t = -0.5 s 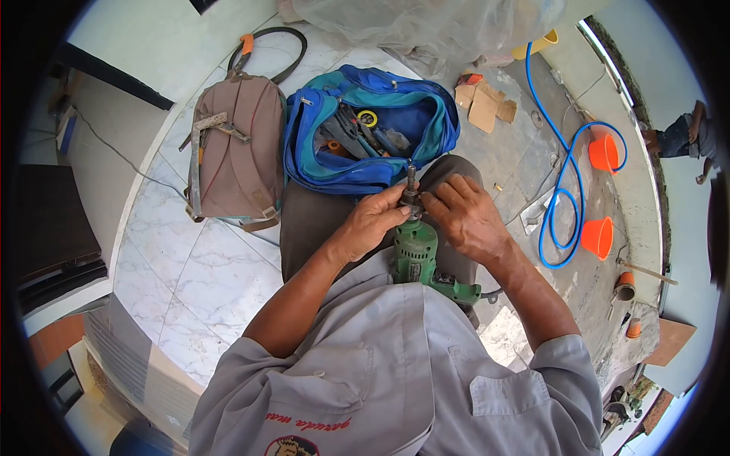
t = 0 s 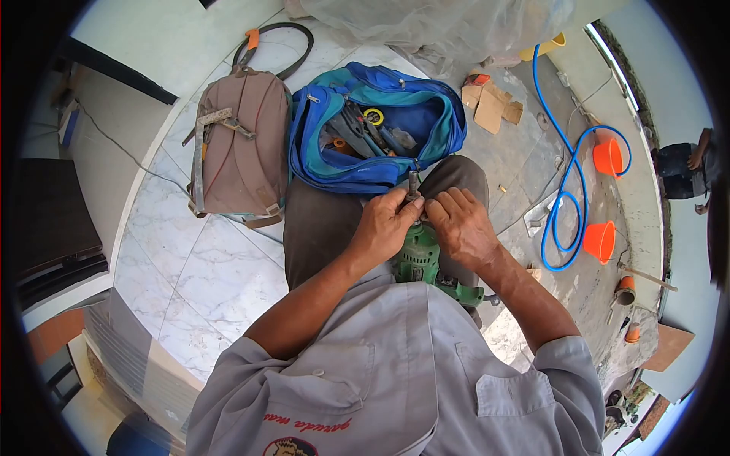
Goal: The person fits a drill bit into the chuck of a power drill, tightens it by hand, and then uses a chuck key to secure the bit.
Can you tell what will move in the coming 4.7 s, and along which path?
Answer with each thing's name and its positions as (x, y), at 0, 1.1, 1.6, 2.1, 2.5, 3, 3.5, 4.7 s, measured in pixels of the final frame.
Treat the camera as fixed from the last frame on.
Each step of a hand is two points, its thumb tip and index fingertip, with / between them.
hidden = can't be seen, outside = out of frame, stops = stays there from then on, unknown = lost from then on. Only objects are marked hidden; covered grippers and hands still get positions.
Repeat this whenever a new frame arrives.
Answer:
left hand: (416, 202)/(417, 204) (417, 202)/(414, 210) (415, 199)/(408, 210) (412, 196)/(403, 209) (413, 206)/(416, 195) (404, 208)/(415, 182) (410, 200)/(422, 191) (415, 203)/(414, 210)
right hand: (434, 220)/(434, 214) (431, 224)/(430, 218) (428, 219)/(430, 212) (425, 216)/(425, 210) (432, 203)/(437, 204) (434, 217)/(429, 199) (429, 212)/(427, 195) (428, 222)/(428, 216)

